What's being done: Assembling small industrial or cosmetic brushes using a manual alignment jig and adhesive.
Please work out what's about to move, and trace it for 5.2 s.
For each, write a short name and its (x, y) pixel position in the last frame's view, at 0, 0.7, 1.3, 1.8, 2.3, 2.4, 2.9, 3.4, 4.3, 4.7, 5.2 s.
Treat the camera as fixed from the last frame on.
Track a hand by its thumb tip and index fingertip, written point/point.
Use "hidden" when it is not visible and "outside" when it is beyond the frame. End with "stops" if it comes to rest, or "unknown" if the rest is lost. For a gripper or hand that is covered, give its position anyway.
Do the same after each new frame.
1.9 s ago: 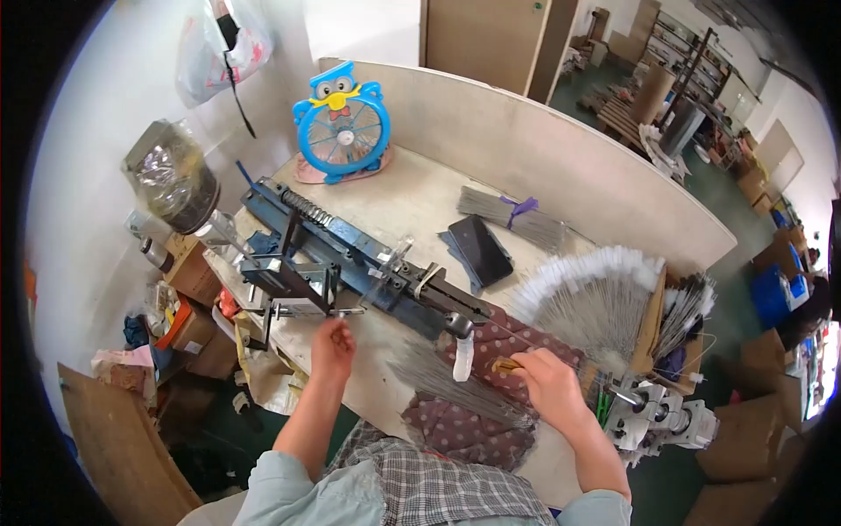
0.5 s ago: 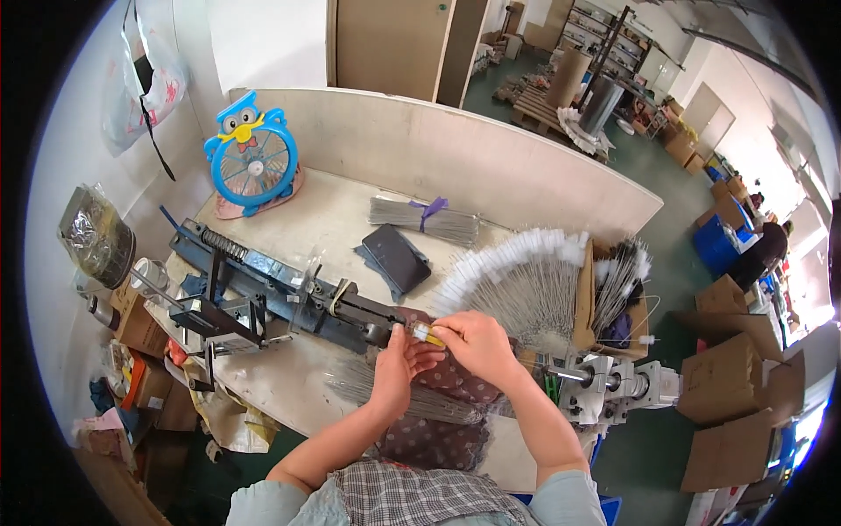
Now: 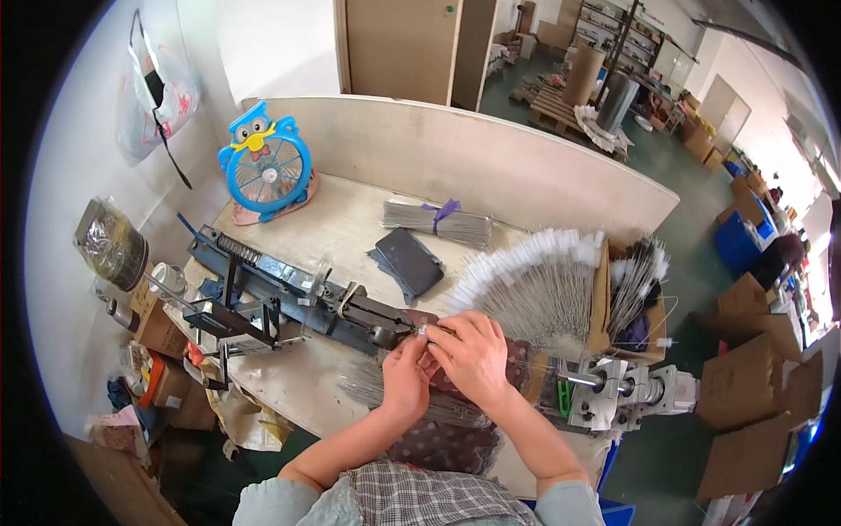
white-wrapped jig lever: (402, 365) (402, 365) (402, 365) (402, 365) (402, 365) (402, 365) (402, 365) (402, 365) (373, 352) (375, 363) (375, 363)
wire-stem brush: (423, 331) (429, 337) (427, 337) (425, 336) (429, 338) (426, 339) (476, 349) (476, 349) (476, 349) hidden hidden
black bristle cutter lever: (221, 372) (221, 372) (221, 372) (221, 372) (221, 372) (221, 372) (221, 372) (202, 359) (225, 372) stops
left hand: (417, 338)/(426, 338) (423, 341)/(430, 336) (407, 340)/(423, 337) (428, 342)/(429, 337) (416, 337)/(430, 337) (399, 337)/(424, 338) (417, 359)/(425, 348) (192, 364)/(202, 366) (370, 326)/(399, 345) (480, 402)/(486, 412) (560, 356)/(559, 337)
right hand: (437, 345)/(434, 329) (446, 351)/(450, 330) (435, 345)/(440, 327) (445, 349)/(446, 334) (461, 355)/(465, 338) (464, 361)/(466, 348) (485, 376)/(483, 366) (483, 409)/(481, 404) (511, 416)/(513, 409) (615, 374)/(617, 361) (588, 351)/(589, 342)

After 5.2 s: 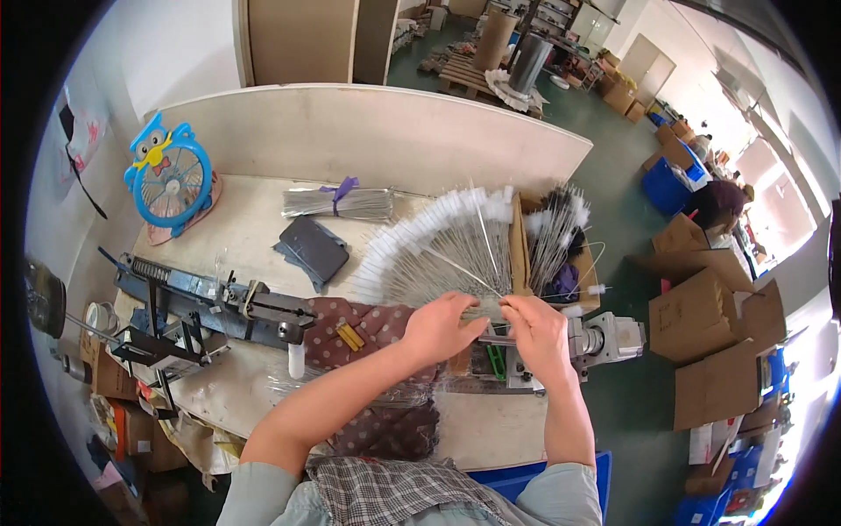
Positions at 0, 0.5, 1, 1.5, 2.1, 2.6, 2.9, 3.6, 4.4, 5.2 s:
small brass bristle comb: (350, 337) (350, 337) (350, 337) (350, 337) (350, 337) (350, 337) (350, 337) (343, 340) (365, 341) (359, 307)
white-wrapped jig lever: (296, 359) (296, 359) (296, 359) (296, 359) (296, 359) (265, 341) (338, 361) (316, 353) (316, 361) hidden
wire-stem brush: (463, 271) (447, 262) (435, 271) (425, 303) (400, 339) (420, 333) (424, 332) (392, 330) stops
left hand: (481, 321)/(477, 301) (492, 317)/(486, 312) (482, 310)/(481, 306) (461, 287)/(452, 283) (349, 373)/(363, 381) (256, 326)/(287, 350) (341, 354)/(324, 369) (338, 363)/(331, 367) (243, 371)/(248, 375) (343, 328)/(352, 330)
right hand: (508, 311)/(508, 302) (506, 320)/(506, 310) (510, 318)/(510, 309) (461, 330)/(461, 324) (395, 333)/(397, 327) (328, 324)/(333, 318) (325, 322)/(334, 317) (346, 345)/(351, 336) (384, 341)/(382, 331) (377, 307)/(380, 298)

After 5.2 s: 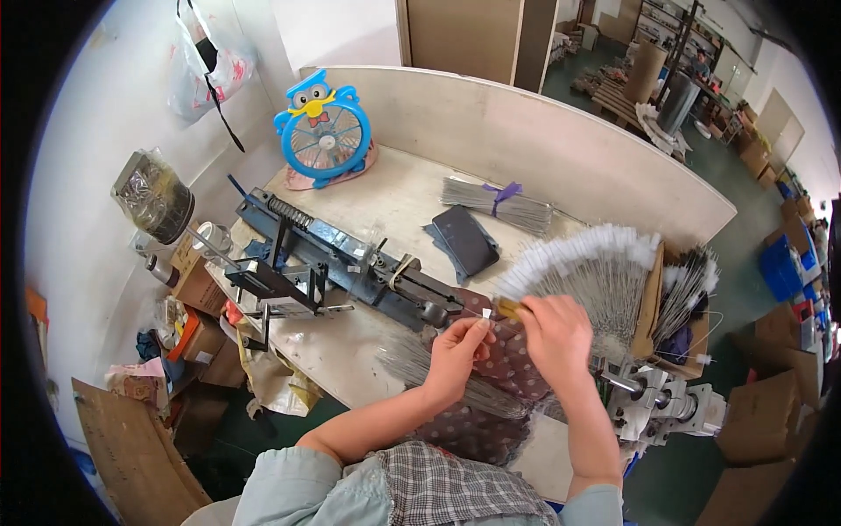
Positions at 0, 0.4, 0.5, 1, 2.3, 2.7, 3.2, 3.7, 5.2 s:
small brass bristle comb: (509, 309) (490, 315) (495, 323) (491, 323) (485, 315) (486, 318) (487, 317) (491, 325) (480, 336)
left hand: (482, 324)/(489, 328) (481, 323)/(489, 333) (481, 323)/(492, 336) (461, 315)/(481, 319) (471, 321)/(481, 316) (475, 322)/(482, 321) (478, 318)/(483, 317) (449, 311)/(489, 315) (356, 277)/(359, 289)
right hand: (525, 315)/(530, 307) (500, 319)/(503, 312) (503, 319)/(504, 314) (486, 326)/(494, 304) (494, 331)/(495, 316) (492, 330)/(495, 314) (496, 332)/(502, 316) (512, 348)/(518, 333) (475, 409)/(476, 403)

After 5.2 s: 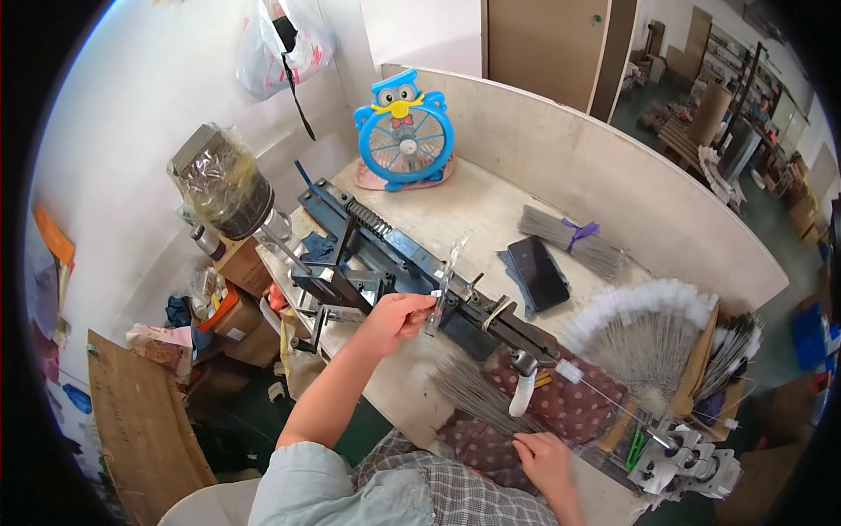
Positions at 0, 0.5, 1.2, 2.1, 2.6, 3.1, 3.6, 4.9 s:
green thread snips: (635, 450) (635, 450) (634, 450) (592, 469) (519, 440) (443, 337) (430, 327) (425, 329)
left hand: (429, 298)/(429, 311) (430, 295)/(422, 312) (429, 301)/(416, 319) (419, 291)/(421, 302) (415, 302)/(423, 318) (422, 326)/(425, 326) stops
right hand: (518, 443)/(520, 438) (559, 443)/(561, 437) (617, 476)/(631, 442) (592, 475)/(601, 455) (506, 443)/(501, 432) (452, 354)/(453, 358) (442, 338)/(447, 344) (433, 333)/(438, 338)

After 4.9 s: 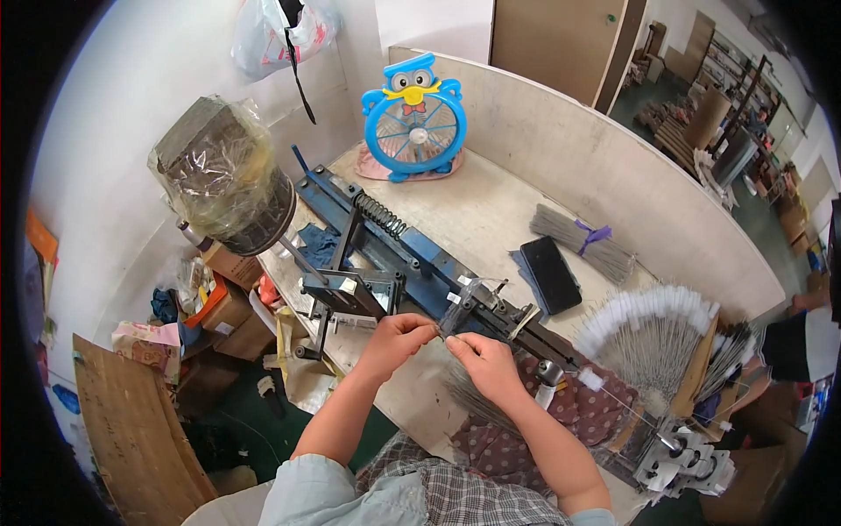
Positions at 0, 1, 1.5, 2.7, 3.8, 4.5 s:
green thread snips: (447, 338) (452, 343) (474, 404) (464, 421) (640, 430) (636, 437)
left hand: (434, 331)/(435, 332) (434, 332)/(435, 334) (303, 386)/(309, 387) (323, 360)/(330, 362) (329, 365)/(329, 359) (368, 402)/(356, 389)
right hand: (452, 340)/(454, 343) (465, 345)/(458, 354) (478, 411)/(471, 411) (457, 426)/(464, 421) (625, 436)/(640, 427) (605, 435)/(629, 401)

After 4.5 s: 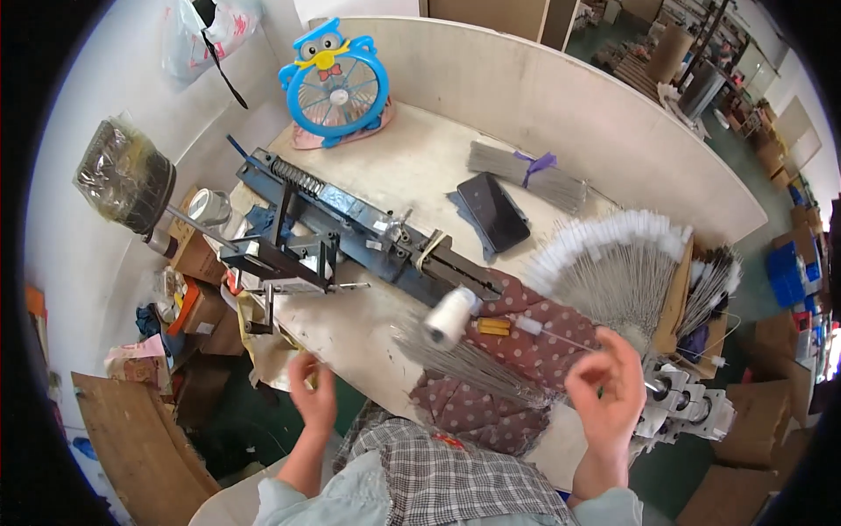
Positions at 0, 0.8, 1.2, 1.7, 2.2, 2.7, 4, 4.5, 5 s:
small brass bristle comb: (493, 326) (493, 326) (493, 326) (493, 326) (493, 326) (493, 326) (491, 323) (528, 327) (536, 328)
white-wrapped jig lever: (449, 318) (449, 318) (449, 318) (449, 318) (449, 318) (449, 318) (476, 335) (466, 322) (477, 335)
thin wire brush stem: hidden hidden hidden (525, 386) (562, 330) (551, 318) hidden hidden hidden
left hand: (328, 368)/(314, 357) (257, 309)/(269, 317) (426, 365)/(428, 354) (488, 375)/(482, 376) (578, 326)/(592, 330) (581, 319)/(594, 337) (485, 328)/(473, 331) (480, 343)/(469, 324) (460, 323)/(458, 310)
right hand: (560, 379)/(584, 339) (620, 335)/(623, 336) (525, 394)/(534, 393) (569, 394)/(565, 386) (628, 343)/(629, 336) (597, 357)/(595, 351) (498, 330)/(498, 319) (525, 334)/(532, 327) (535, 335)/(543, 326)

